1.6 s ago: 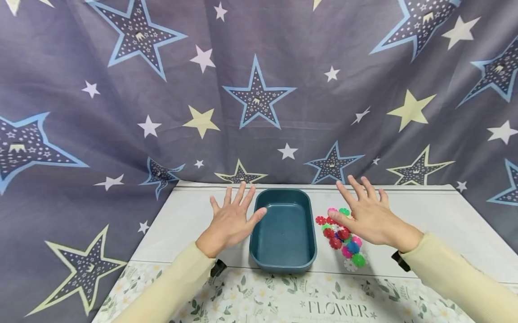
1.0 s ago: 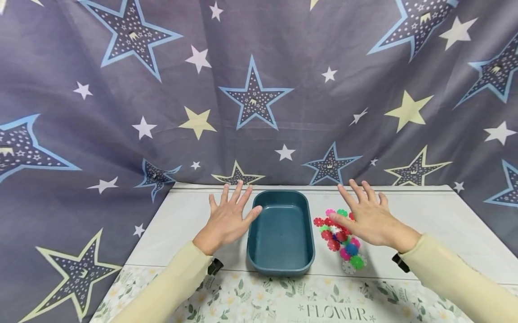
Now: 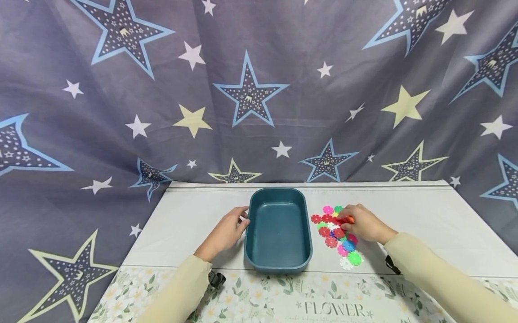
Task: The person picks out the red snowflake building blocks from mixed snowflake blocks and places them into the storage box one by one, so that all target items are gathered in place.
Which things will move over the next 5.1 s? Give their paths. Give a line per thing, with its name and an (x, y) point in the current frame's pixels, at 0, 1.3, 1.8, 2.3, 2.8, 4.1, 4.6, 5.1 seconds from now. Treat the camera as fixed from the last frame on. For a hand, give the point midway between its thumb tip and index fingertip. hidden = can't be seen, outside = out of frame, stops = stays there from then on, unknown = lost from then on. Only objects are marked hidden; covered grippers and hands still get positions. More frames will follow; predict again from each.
red snowflake block: (340, 221) (308, 207) (277, 223) (274, 222) (270, 217) (268, 212) stops
right hand: (333, 222) (300, 208) (271, 224) (269, 223) (269, 225) (303, 204) (335, 219) (335, 225)

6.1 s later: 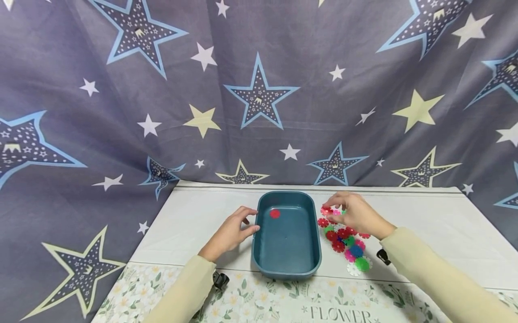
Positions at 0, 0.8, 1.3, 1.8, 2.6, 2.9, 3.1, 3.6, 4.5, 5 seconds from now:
red snowflake block: (327, 212) (279, 235) (280, 234) (274, 224) stops
red snowflake block: (350, 231) (350, 231) (350, 231) (350, 231) (350, 231) (350, 231) (350, 231) (353, 227) (346, 216) (315, 218)
right hand: (318, 214) (275, 235) (273, 233) (272, 233) (323, 210) (349, 221) (352, 230) (345, 231) (340, 217) (308, 218)

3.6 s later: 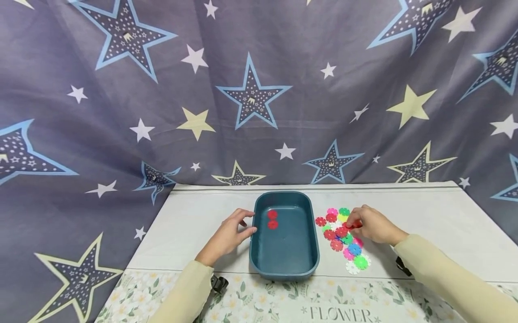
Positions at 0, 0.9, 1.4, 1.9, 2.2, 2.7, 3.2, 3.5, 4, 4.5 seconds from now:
red snowflake block: (350, 225) (343, 214) (311, 217) (280, 231) (278, 238) (277, 238) (272, 234) stops
right hand: (343, 229) (337, 215) (305, 218) (275, 231) (275, 237) (272, 238) (270, 235) (289, 211) (330, 217) (321, 219)

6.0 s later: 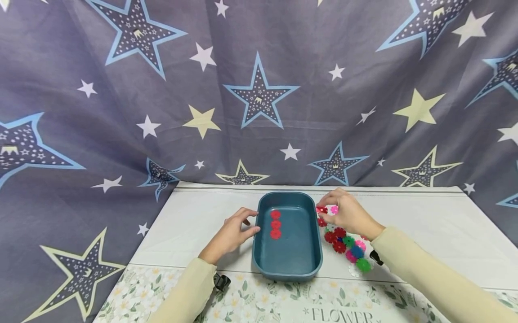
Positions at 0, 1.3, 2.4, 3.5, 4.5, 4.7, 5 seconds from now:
red snowflake block: (322, 210) (281, 251) (275, 245) stops
red snowflake block: (340, 232) (340, 232) (340, 232) (340, 224) (294, 243) (288, 255) (283, 262)
right hand: (312, 212) (280, 254) (322, 223) (330, 224) (287, 246) (281, 256) (277, 262)

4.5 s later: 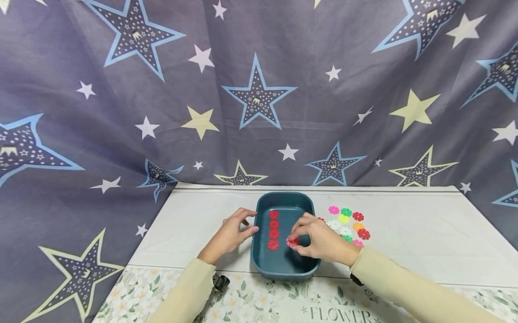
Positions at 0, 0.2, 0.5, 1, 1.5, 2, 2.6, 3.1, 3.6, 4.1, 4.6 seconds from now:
red snowflake block: (292, 242) (286, 254) (282, 261) (276, 258) stops
red snowflake block: (328, 236) (328, 236) (328, 236) (328, 236) (328, 236) (328, 236) (330, 232) (327, 231) (328, 228) (329, 210) (304, 212)
right hand: (285, 246) (279, 255) (275, 262) (270, 261) (278, 230) (319, 217) (324, 236) (320, 234) (320, 231) (319, 212) (295, 213)

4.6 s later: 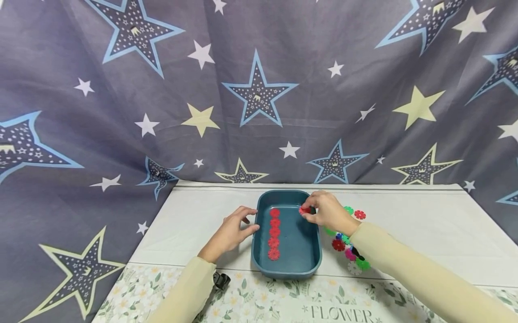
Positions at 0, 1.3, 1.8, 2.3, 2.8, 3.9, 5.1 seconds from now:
red snowflake block: (305, 211) (289, 214) stops
red snowflake block: (365, 232) (365, 232) (365, 232) (365, 232) (366, 230) (336, 215) (291, 225)
right hand: (296, 212) (284, 212) (313, 200) (356, 226) (359, 233) (327, 218) (286, 228)

